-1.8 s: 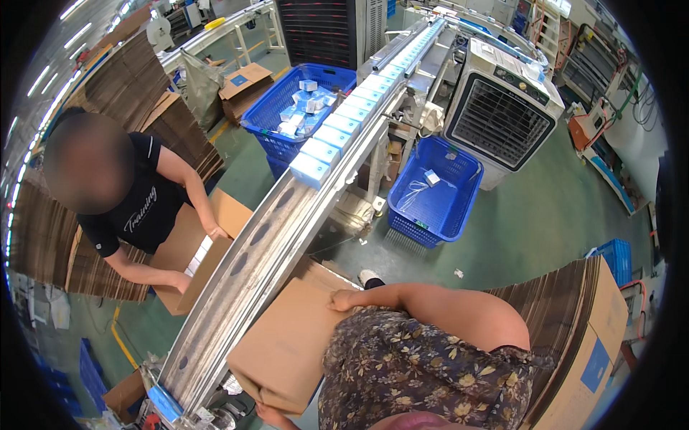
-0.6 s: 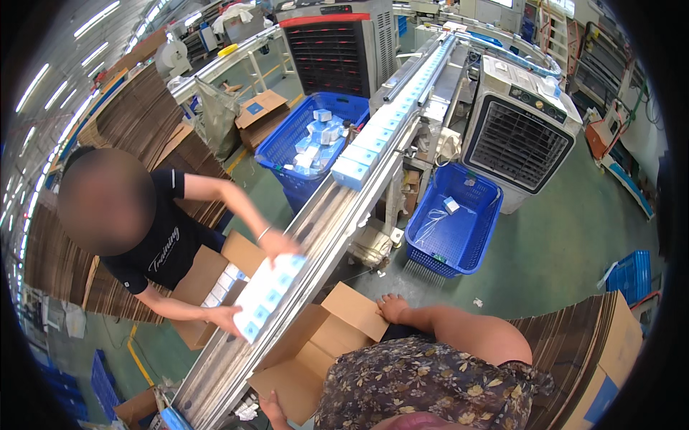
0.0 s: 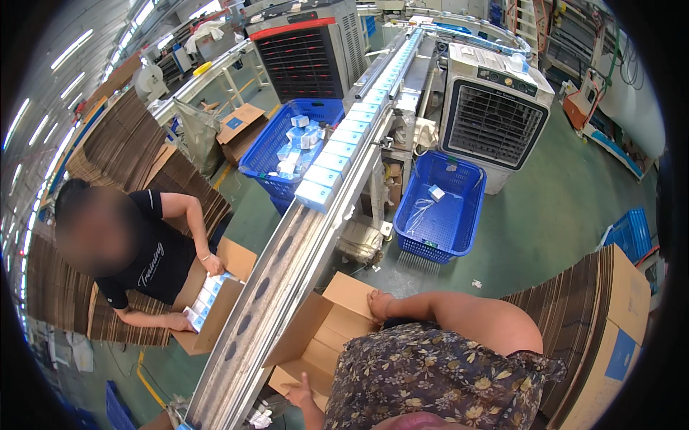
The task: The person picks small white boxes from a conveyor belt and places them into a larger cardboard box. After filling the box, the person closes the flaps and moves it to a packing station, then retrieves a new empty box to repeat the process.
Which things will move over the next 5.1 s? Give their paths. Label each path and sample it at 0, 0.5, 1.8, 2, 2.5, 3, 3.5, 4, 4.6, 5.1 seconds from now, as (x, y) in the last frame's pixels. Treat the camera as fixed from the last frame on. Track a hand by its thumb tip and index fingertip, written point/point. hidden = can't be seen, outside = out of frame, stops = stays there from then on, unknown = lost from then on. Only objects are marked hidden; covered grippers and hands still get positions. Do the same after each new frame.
left hand: (307, 380)/(278, 385) (319, 380)/(301, 371) (327, 382)/(307, 383) (326, 381)/(307, 382) (323, 378)/(303, 378) (324, 381)/(304, 380) stops

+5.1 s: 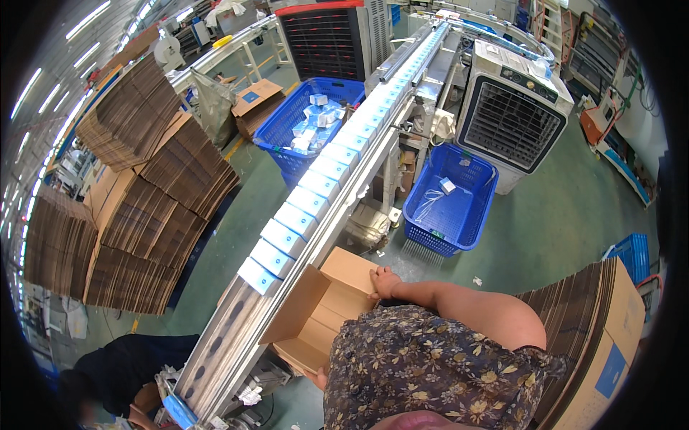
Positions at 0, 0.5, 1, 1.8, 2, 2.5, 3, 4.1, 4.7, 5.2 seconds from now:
brown cardboard box: (320, 314) (323, 313) (317, 320) (317, 320) (317, 320) (333, 323) stops
row of small white-blue boxes: (283, 239) (283, 239) (235, 285) (200, 345) (303, 344) (329, 325) (341, 324) (350, 325) stops
row of small white-blue boxes: hidden hidden (323, 185) (323, 185) (323, 185) (323, 185) (323, 185) (254, 306) (327, 310) (332, 312)
left hand: (320, 366)/(300, 363) (323, 367)/(303, 363) (245, 340)/(236, 340) (243, 364)/(202, 371) (325, 362)/(304, 366) (336, 334)/(330, 331) (357, 322)/(346, 309) (227, 329)/(220, 342) (316, 356)/(280, 361) (346, 340)/(329, 325)
right hand: (370, 298)/(373, 272) (370, 296)/(372, 270) (299, 248)/(294, 234) (299, 293)/(293, 252) (365, 306)/(362, 283) (375, 302)/(370, 291) (393, 301)/(385, 296) (249, 290)/(257, 261) (353, 304)/(353, 270) (349, 313)/(337, 299)

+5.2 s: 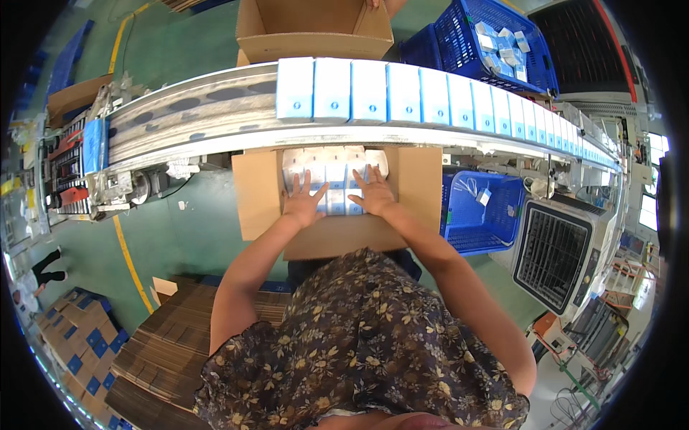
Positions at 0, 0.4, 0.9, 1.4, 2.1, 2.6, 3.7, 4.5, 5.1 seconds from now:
row of small white-blue boxes: (368, 91) (368, 91) (368, 91) (248, 97) (346, 209) stops
row of small white-blue boxes: hidden hidden (465, 101) (465, 101) (465, 101) (344, 93) (344, 171) (341, 167) (346, 178)
left hand: (323, 215)/(325, 185) (331, 196)/(329, 170) (268, 146)/(261, 130) (200, 107)/(179, 95) (318, 229)/(309, 213) (292, 137)/(283, 121) (315, 224)/(317, 201) (328, 191)/(317, 153) (332, 196)/(338, 159)
right hand: (352, 195)/(357, 172) (348, 174)/(356, 163) (385, 141)/(390, 117) (325, 97)/(380, 62) (400, 220)/(412, 198) (403, 117)/(421, 96) (385, 203)/(399, 187) (355, 189)/(357, 154) (361, 198)/(356, 161)

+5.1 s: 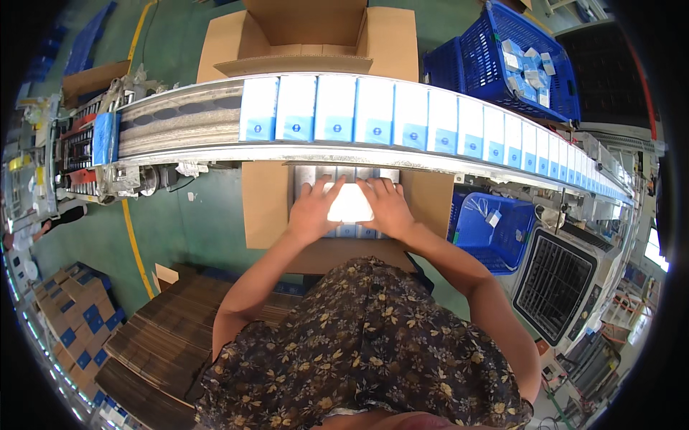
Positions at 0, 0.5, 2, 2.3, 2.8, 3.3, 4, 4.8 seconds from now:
row of small white-blue boxes: hidden hidden (383, 124) (357, 250) (347, 222) (349, 230) stops
row of small white-blue boxes: hidden hidden (499, 204) (499, 204) (499, 204) (431, 136) (369, 226) (359, 194)
left hand: (333, 213)/(342, 177) (324, 214)/(338, 191) (313, 131)/(262, 75) (293, 253)/(275, 226) (311, 230)/(302, 226) (340, 115)/(304, 98) (321, 223)/(276, 195) (307, 195)/(306, 184)
right hand: (363, 217)/(362, 179) (365, 215)/(359, 189) (434, 136)/(496, 111) (412, 239)/(452, 215) (385, 241)/(387, 230) (444, 127)/(473, 117) (417, 227)/(453, 209) (405, 210)/(410, 193)

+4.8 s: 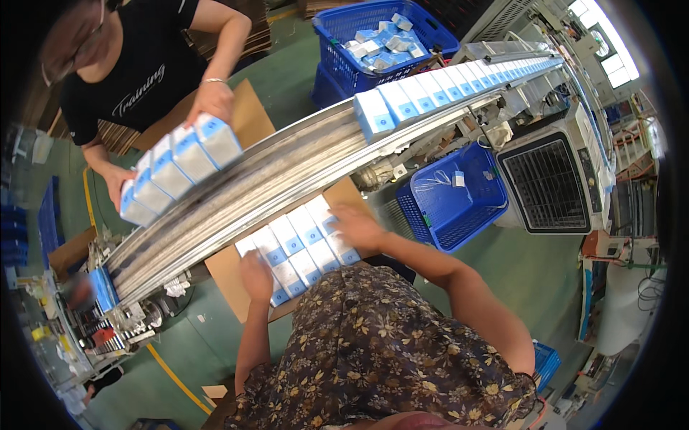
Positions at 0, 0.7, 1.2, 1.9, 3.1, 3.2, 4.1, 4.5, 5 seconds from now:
brown cardboard box: (296, 253) (296, 253) (296, 253) (296, 253) (285, 247) (288, 245) (273, 268) (275, 261) (267, 268)
row of small white-blue boxes: (417, 97) (350, 121) (231, 219) (237, 194) (282, 245) (282, 245) (282, 245) hidden hidden
left hand: (263, 261)/(256, 253) (276, 174)/(271, 172) (200, 256)/(161, 251) (215, 227)/(172, 219) (273, 260)/(269, 248) (272, 252)/(268, 243) (236, 299)/(227, 307) (263, 287)/(241, 285) (240, 276)/(233, 288)
right hand: (338, 226)/(333, 211) (380, 100)/(396, 90) (291, 195)/(311, 142) (287, 176)/(315, 128) (324, 270)/(319, 235) (321, 257)/(320, 221) (311, 248)/(314, 224) (313, 243)/(316, 221) (323, 241)/(317, 226)

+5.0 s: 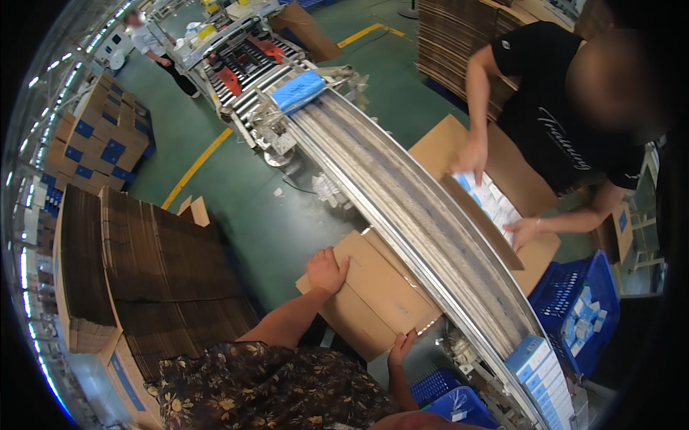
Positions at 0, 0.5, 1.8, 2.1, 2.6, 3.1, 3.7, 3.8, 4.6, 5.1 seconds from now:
brown cardboard box: (368, 293) (324, 272) (238, 58) (237, 48) (228, 48) (222, 54) (222, 54) (222, 54) hidden hidden
flattened cardboard box: hidden hidden hidden hidden hidden hidden hidden hidden (248, 267) (334, 324)
left hand: (348, 258)/(331, 249) (315, 228)/(310, 218) (257, 80)/(261, 69) (258, 74)/(262, 62) (191, 135)/(193, 137) (58, 197)/(49, 202) (76, 203)/(74, 208) (82, 198)/(79, 201) (220, 281)/(245, 290) (304, 301)/(326, 305)
right hand: (400, 334)/(413, 323) (382, 321)/(379, 308) (277, 85)/(286, 91) (275, 72)/(288, 74) (264, 65)/(274, 65) (235, 179)/(239, 184) (220, 224)/(227, 225) (228, 226)/(237, 225) (321, 330)/(339, 323) (390, 385)/(401, 391)

